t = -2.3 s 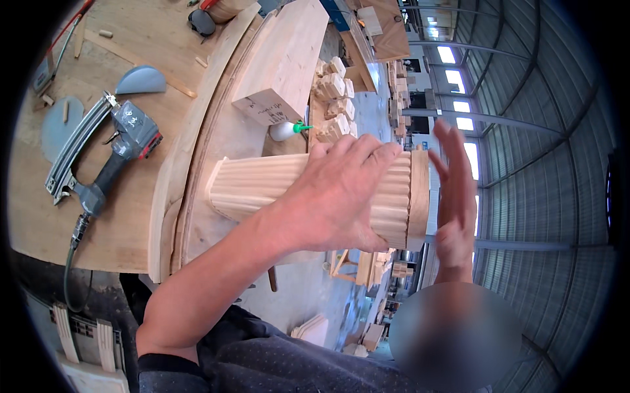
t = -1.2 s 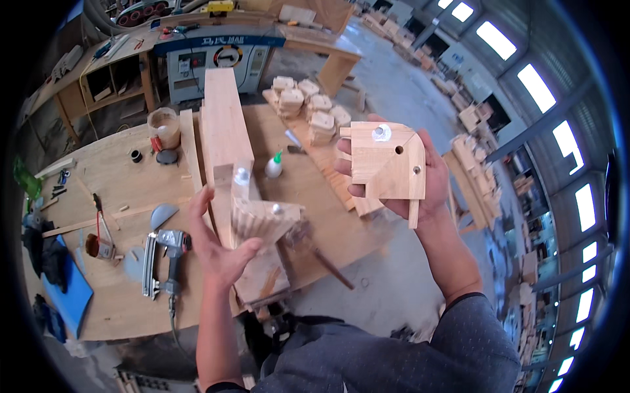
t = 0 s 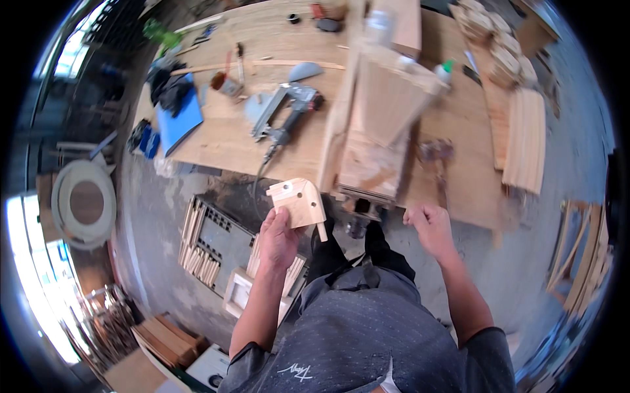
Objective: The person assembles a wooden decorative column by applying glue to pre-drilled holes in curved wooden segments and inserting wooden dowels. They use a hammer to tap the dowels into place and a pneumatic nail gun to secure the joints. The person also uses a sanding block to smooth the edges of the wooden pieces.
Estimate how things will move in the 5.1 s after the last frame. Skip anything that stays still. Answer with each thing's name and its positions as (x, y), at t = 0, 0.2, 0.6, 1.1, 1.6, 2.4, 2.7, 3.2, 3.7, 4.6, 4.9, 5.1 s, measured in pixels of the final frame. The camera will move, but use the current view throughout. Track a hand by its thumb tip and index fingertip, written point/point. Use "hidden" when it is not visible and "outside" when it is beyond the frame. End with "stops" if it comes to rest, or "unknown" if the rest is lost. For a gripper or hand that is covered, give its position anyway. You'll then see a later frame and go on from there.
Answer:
flat rounded wooden corner piece with dowels: (297, 203) (273, 196) (235, 167) (239, 169) (239, 168) (241, 168) (241, 168) (243, 168) (241, 168) (195, 146) (202, 135) (220, 127)
folded light blue sanding disc: (305, 71) (305, 71) (321, 70) (254, 120) (243, 151) (242, 149) (242, 149) (222, 150) (235, 149) (247, 143) (245, 140) (243, 137)
left hand: (280, 207)/(290, 202) (258, 200)/(266, 196) (225, 169)/(233, 169) (228, 167)/(234, 175) (229, 165)/(233, 175) (230, 168)/(234, 176) (231, 168)/(235, 176) (231, 167)/(235, 175) (228, 167)/(234, 174) (185, 152)/(189, 142) (183, 140)/(196, 122) (194, 123)/(226, 110)
right hand: (408, 209)/(406, 219) (354, 195)/(354, 194) (326, 73)/(328, 59) (252, 122)/(255, 111) (235, 151)/(244, 143) (234, 149)/(245, 141) (236, 149)/(248, 138) (215, 155)/(223, 147) (227, 150)/(239, 145) (244, 135)/(257, 135) (207, 124)/(215, 125) (211, 139)/(222, 126)

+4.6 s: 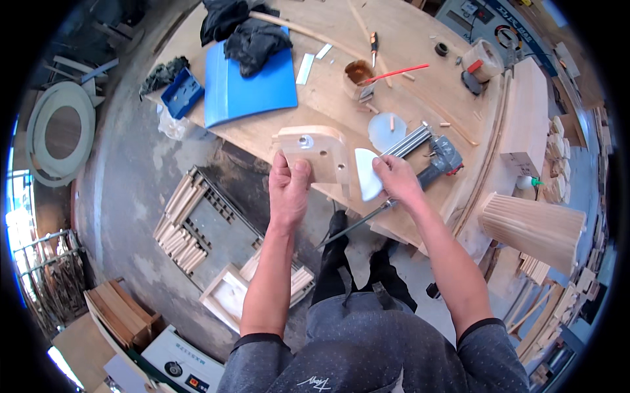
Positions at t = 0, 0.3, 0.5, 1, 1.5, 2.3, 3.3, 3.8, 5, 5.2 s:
flat rounded wooden corner piece with dowels: (313, 155) (399, 182) (495, 233) (591, 295) (585, 243) (585, 238) (581, 240) (585, 233) stops
gray and red pneumatic nail gun: (430, 157) (430, 157) (430, 157) (430, 157) (430, 157) (430, 157) (430, 157) (430, 157) (427, 157) (418, 152)
left hand: (299, 160)/(301, 143) (373, 176)/(384, 149) (486, 220)/(486, 201) (556, 275)/(574, 216) (554, 261)/(576, 201) (556, 260)/(577, 205) (556, 261)/(576, 206) (554, 264)/(576, 209) (414, 183)/(405, 162) (405, 178)/(396, 166)
right hand: (373, 164)/(377, 166) (448, 193)/(415, 174) (520, 274)/(495, 234) unknown

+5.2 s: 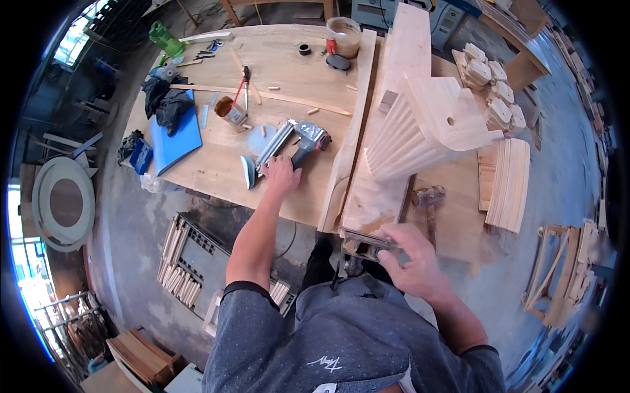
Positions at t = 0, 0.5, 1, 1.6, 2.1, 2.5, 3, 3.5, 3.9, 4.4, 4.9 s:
flat rounded wooden corner piece with dowels: (448, 113) (448, 113) (448, 113) (457, 126) (448, 118) (450, 121) (453, 119) (453, 117) (436, 115) (439, 119) (440, 125)
gray and red pneumatic nail gun: (294, 145) (307, 160) (515, 278) (564, 230) (544, 174) (543, 163) (544, 155) (545, 158) (526, 152) (518, 128) (526, 120)
left hand: (299, 171)/(288, 164) (321, 215)/(311, 198) (372, 241)/(375, 175) (418, 157)/(474, 114) (423, 162)/(468, 114) (423, 165)/(464, 115) (426, 167)/(463, 115) (428, 164)/(460, 116) (421, 157)/(454, 104) (423, 158)/(450, 107) (421, 164)/(448, 113)
right hand: (382, 256)/(384, 230) (305, 234)/(318, 188) (484, 328)/(487, 258) (555, 267)/(556, 246) (537, 216)/(537, 190) (538, 213)/(544, 201) (554, 216)/(558, 201) (553, 216)/(546, 172) (535, 217)/(533, 185) (533, 184)/(535, 165) (532, 183)/(518, 130)

